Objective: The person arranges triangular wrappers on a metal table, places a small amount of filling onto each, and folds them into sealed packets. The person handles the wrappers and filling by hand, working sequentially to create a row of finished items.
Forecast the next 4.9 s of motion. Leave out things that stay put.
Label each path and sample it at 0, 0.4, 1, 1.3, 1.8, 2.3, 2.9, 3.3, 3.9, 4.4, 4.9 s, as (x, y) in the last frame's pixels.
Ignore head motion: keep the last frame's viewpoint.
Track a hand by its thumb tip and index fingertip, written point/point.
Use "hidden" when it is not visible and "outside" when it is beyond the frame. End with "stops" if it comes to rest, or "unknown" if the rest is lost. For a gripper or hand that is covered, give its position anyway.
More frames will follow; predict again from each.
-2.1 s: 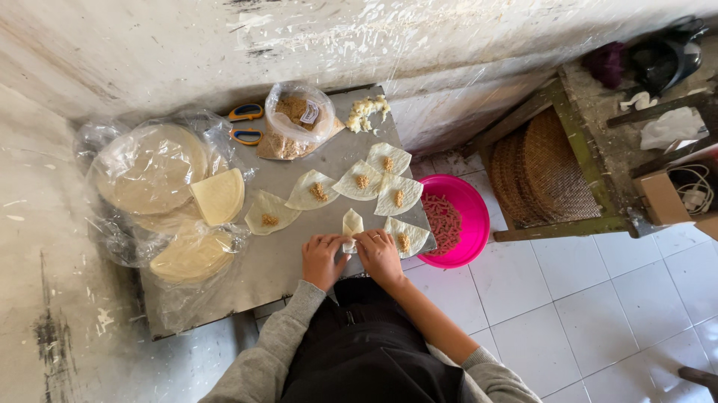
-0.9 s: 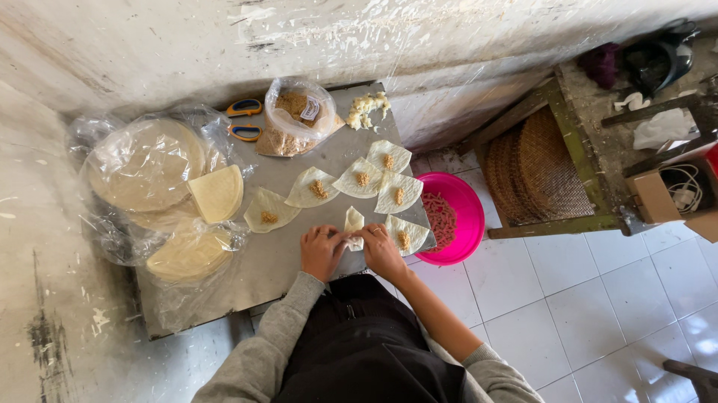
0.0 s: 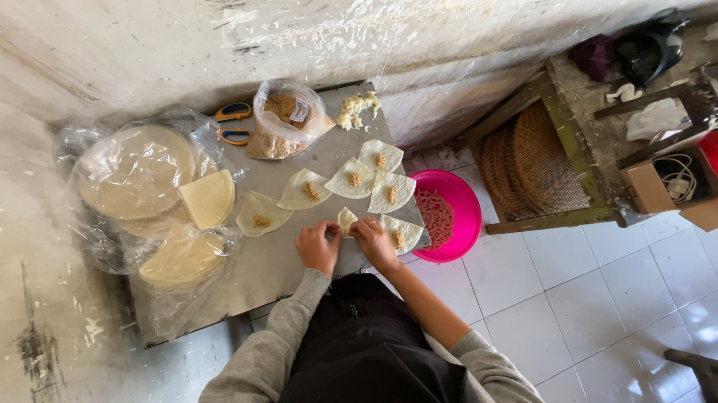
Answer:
filled triangular wrapper: (347, 223) (346, 222) (348, 223) (343, 226) (337, 230) (362, 220) hidden hidden hidden hidden hidden
filled triangular wrapper: (402, 235) (402, 235) (402, 235) (402, 235) (402, 235) (402, 235) (402, 235) (401, 250) (405, 250) stops
left hand: (341, 232)/(336, 230) (342, 233)/(337, 230) (337, 235)/(339, 230) (337, 227)/(332, 225) (327, 229)/(313, 220) (357, 248)/(345, 238) (386, 260)/(373, 258) (392, 266)/(382, 264) (413, 268)/(397, 257) (398, 278)/(401, 257) (400, 263)/(398, 254)
right hand: (355, 234)/(354, 229) (355, 235)/(352, 231) (353, 237)/(353, 231) (355, 232)/(349, 227) (354, 244)/(346, 222) (371, 223)/(369, 200) (466, 213)/(466, 207) (418, 245)/(424, 234) (420, 260)/(423, 246) (420, 265)/(414, 254) (418, 265)/(415, 255)

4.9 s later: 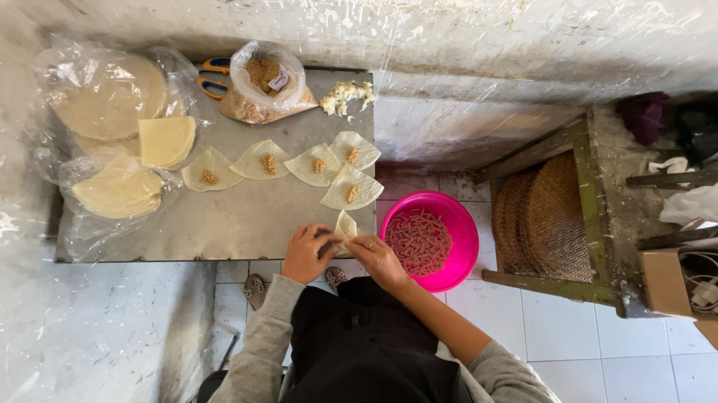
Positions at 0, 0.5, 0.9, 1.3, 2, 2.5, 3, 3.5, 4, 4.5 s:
filled triangular wrapper: (346, 232) (343, 228) (343, 226) (347, 226) (342, 223) (339, 218) (348, 206) (459, 217) hidden hidden
filled triangular wrapper: (351, 191) (351, 191) (351, 191) (351, 191) (351, 191) (351, 191) (351, 191) (360, 182) (338, 196) (319, 197)
left hand: (337, 250)/(336, 240) (339, 239)/(330, 237) (339, 236)/(333, 234) (340, 234)/(337, 233) (337, 229)/(331, 229) (328, 216)/(314, 200) (322, 198)/(312, 186) (343, 196)/(335, 192) (320, 207)/(315, 197) (309, 219)/(305, 196)
right hand: (350, 255)/(348, 243) (346, 243)/(350, 230) (356, 239)/(353, 231) (352, 235)/(354, 229) (350, 231)/(348, 225) (349, 233)/(340, 208) (349, 213)/(353, 192) (459, 215)/(463, 215) (365, 193)/(378, 186) (335, 206)/(347, 197)

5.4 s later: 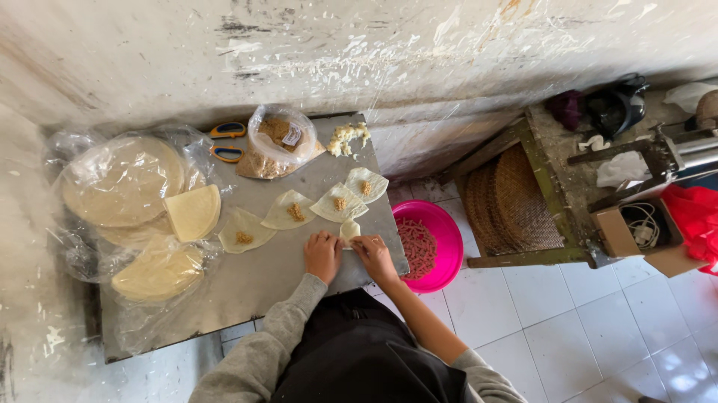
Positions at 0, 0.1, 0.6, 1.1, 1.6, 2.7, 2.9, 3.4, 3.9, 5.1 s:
filled triangular wrapper: (349, 235) (349, 234) (349, 234) (347, 233) (347, 238) (353, 232) (410, 224) hidden hidden hidden
filled triangular wrapper: (339, 204) (339, 204) (339, 204) (339, 204) (339, 204) (339, 204) (339, 204) (339, 204) (346, 212) (352, 215)
left hand: (342, 242)/(338, 243) (346, 245)/(338, 243) (346, 250)/(345, 244) (342, 240)/(335, 238) (346, 246)/(339, 243) (322, 219)/(310, 210) (320, 211)/(308, 204) (322, 209)/(312, 203) (329, 216)/(321, 209) (340, 223)/(337, 219)
right hand: (352, 249)/(354, 238) (352, 246)/(355, 237) (359, 250)/(356, 242) (358, 241)/(356, 234) (357, 246)/(355, 242) (357, 237)/(356, 215) (409, 223)/(416, 217) (373, 212)/(380, 207) (365, 215)/(370, 210) (355, 237)/(356, 223)

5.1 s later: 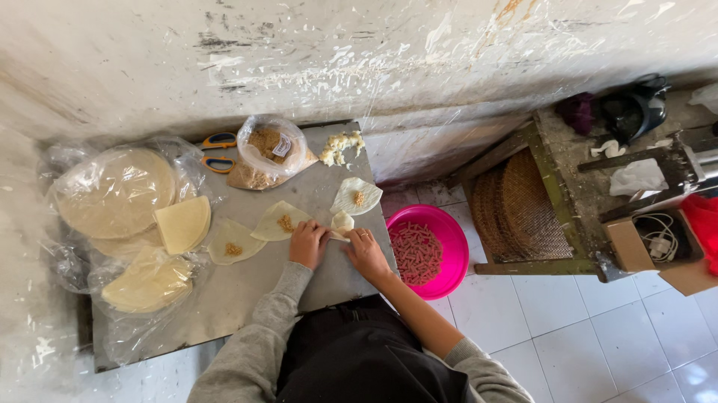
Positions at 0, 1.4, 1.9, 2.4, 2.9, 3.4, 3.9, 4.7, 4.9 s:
filled triangular wrapper: (341, 227) (339, 221) (339, 241) (337, 238) (355, 235) hidden hidden hidden hidden
filled triangular wrapper: (357, 197) (357, 197) (357, 197) (357, 197) (357, 197) (358, 194) (356, 224) (348, 238) (348, 239)
left hand: (330, 234)/(328, 230) (336, 225)/(335, 222) (334, 244)/(327, 243) (314, 232)/(299, 223) (330, 219)/(320, 208) (341, 205)/(332, 204) (335, 239)/(331, 226) (335, 264)/(337, 245) (331, 256)/(340, 244)
right hand: (344, 248)/(345, 235) (343, 232)/(343, 226) (343, 240)/(346, 237) (352, 250)/(343, 228) (355, 241)/(356, 219) (414, 211)/(416, 206) (379, 222)/(384, 220) (353, 254)/(347, 243) (354, 261)/(347, 244)

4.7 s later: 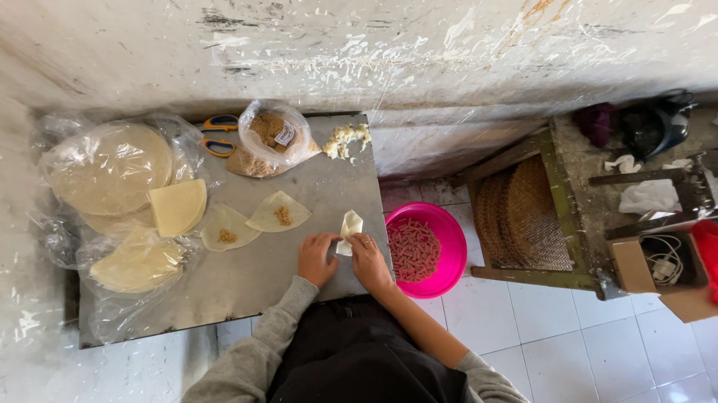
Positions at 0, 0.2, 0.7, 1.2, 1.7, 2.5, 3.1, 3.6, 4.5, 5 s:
filled triangular wrapper: (279, 214) (279, 214) (279, 214) (279, 214) (279, 214) (279, 214) (279, 214) (291, 222) (291, 249) (298, 247)
left hand: (335, 257)/(339, 239) (332, 249)/(341, 238) (350, 240)/(339, 232) (346, 233)/(341, 230) (347, 230)/(339, 228) (343, 238)/(333, 229) (265, 237)/(260, 222) (288, 244)/(284, 238) (278, 271)/(268, 272) (282, 268)/(272, 263)
right hand: (354, 250)/(348, 238) (354, 256)/(348, 238) (356, 232)/(360, 224) (363, 239)/(357, 229) (359, 230)/(367, 223) (360, 241)/(354, 234) (353, 234)/(350, 210) (447, 234)/(460, 229) (300, 256)/(304, 247) (315, 241)/(318, 235)

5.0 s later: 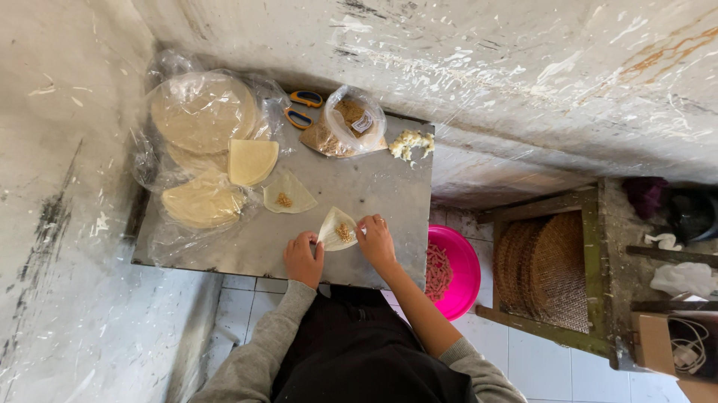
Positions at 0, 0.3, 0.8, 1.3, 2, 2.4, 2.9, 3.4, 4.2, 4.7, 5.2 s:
left hand: (321, 245)/(314, 238) (321, 244)/(313, 234) (327, 246)/(318, 234) (336, 254)/(332, 238) (332, 251)/(334, 239) (330, 254)/(333, 238) (332, 235)/(328, 236) (330, 232)/(328, 229) (332, 230)/(327, 227) (332, 234)/(325, 234) (275, 199)/(255, 191)
right hand: (357, 229)/(362, 224) (348, 231)/(351, 227) (354, 230)/(359, 224) (352, 231)/(357, 216) (357, 224)/(362, 215) (345, 232)/(347, 220) (345, 235)/(343, 228) (351, 235)/(338, 227) (344, 232)/(341, 225) (344, 230)/(346, 225) (356, 226)/(343, 202)

